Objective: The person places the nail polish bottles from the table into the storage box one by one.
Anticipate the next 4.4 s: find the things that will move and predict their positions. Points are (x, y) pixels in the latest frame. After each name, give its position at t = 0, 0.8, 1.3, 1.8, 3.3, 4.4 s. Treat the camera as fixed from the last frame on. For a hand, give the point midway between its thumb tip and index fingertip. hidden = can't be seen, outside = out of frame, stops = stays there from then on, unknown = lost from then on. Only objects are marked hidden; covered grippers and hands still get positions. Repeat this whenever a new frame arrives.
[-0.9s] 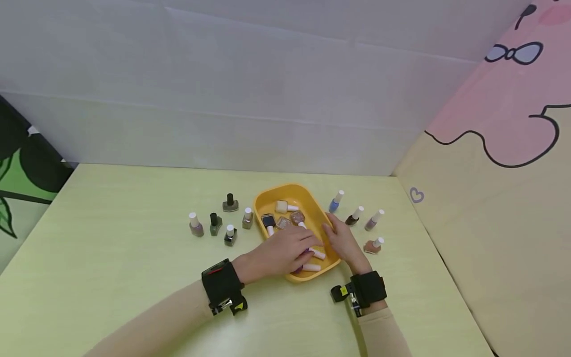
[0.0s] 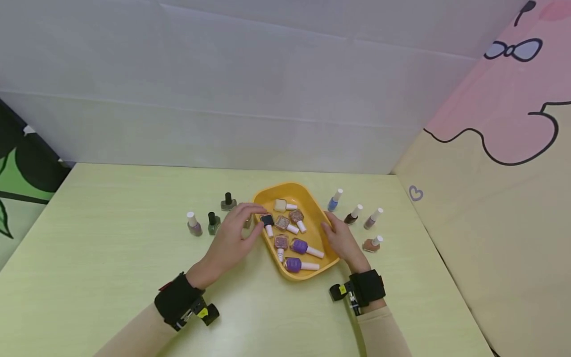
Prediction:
black nail polish with white cap: (228, 234) (228, 234) (228, 232) (227, 232) (240, 216) (306, 216)
left hand: (257, 218) (228, 221) (226, 225) (227, 230) (242, 216) (300, 214)

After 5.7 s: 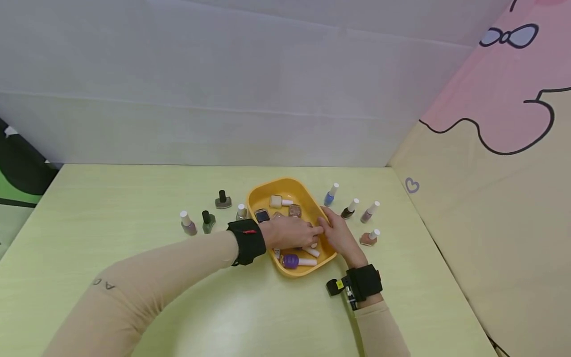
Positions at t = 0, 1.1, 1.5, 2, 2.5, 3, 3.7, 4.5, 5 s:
left hand: (298, 237) (302, 243) (301, 244) (298, 238) (284, 222) (265, 208) (243, 198) (237, 205) (237, 208)

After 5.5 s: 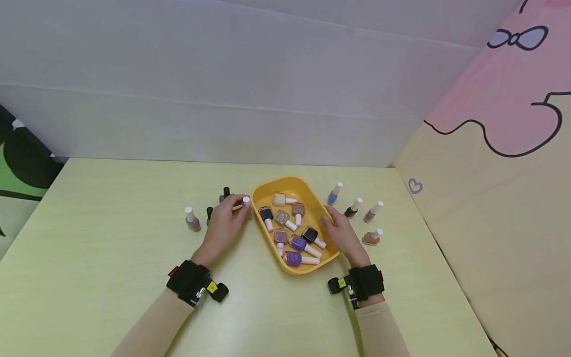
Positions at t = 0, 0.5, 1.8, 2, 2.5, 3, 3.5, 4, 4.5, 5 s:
gold glitter nail polish with white cap: (244, 203) (242, 199) (279, 180) (287, 185) (298, 201) (299, 210) hidden hidden hidden (293, 214)
left hand: (242, 202) (239, 197) (274, 181) (282, 184) (284, 203) (288, 208) (286, 215) (286, 217) (291, 214) (293, 217)

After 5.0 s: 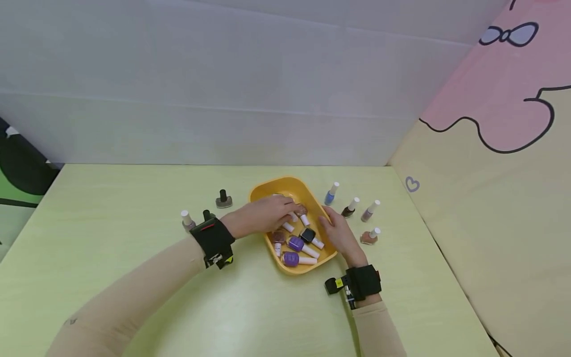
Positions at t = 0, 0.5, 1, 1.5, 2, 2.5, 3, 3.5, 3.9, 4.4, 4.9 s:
left hand: (289, 215) (280, 203) (260, 197) (248, 201) (248, 204) (251, 206) stops
right hand: (308, 211) (308, 211) (309, 210) (310, 211) (309, 210) (309, 210) (308, 210) (324, 202) (352, 213) (362, 226) (361, 228)

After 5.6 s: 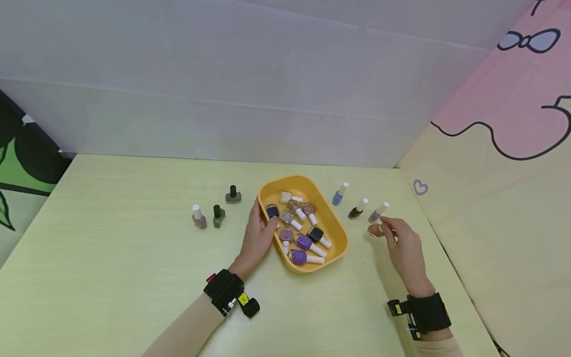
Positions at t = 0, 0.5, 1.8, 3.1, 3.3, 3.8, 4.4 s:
terracotta nail polish with white cap: (377, 229) (362, 213) (303, 230) (300, 232) (300, 232) (302, 233) (307, 237)
right hand: (372, 223) (358, 207) (291, 222) (287, 228) (286, 229) (290, 227) (299, 217)

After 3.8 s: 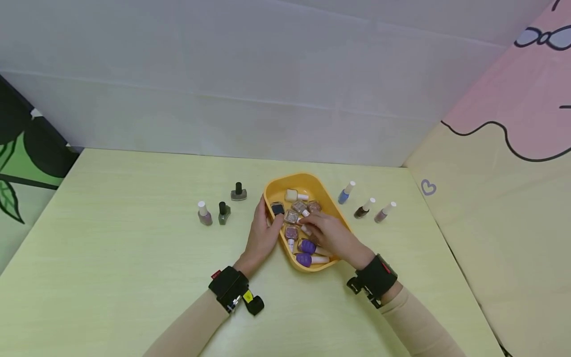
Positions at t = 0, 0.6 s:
right hand: (295, 226) (305, 216)

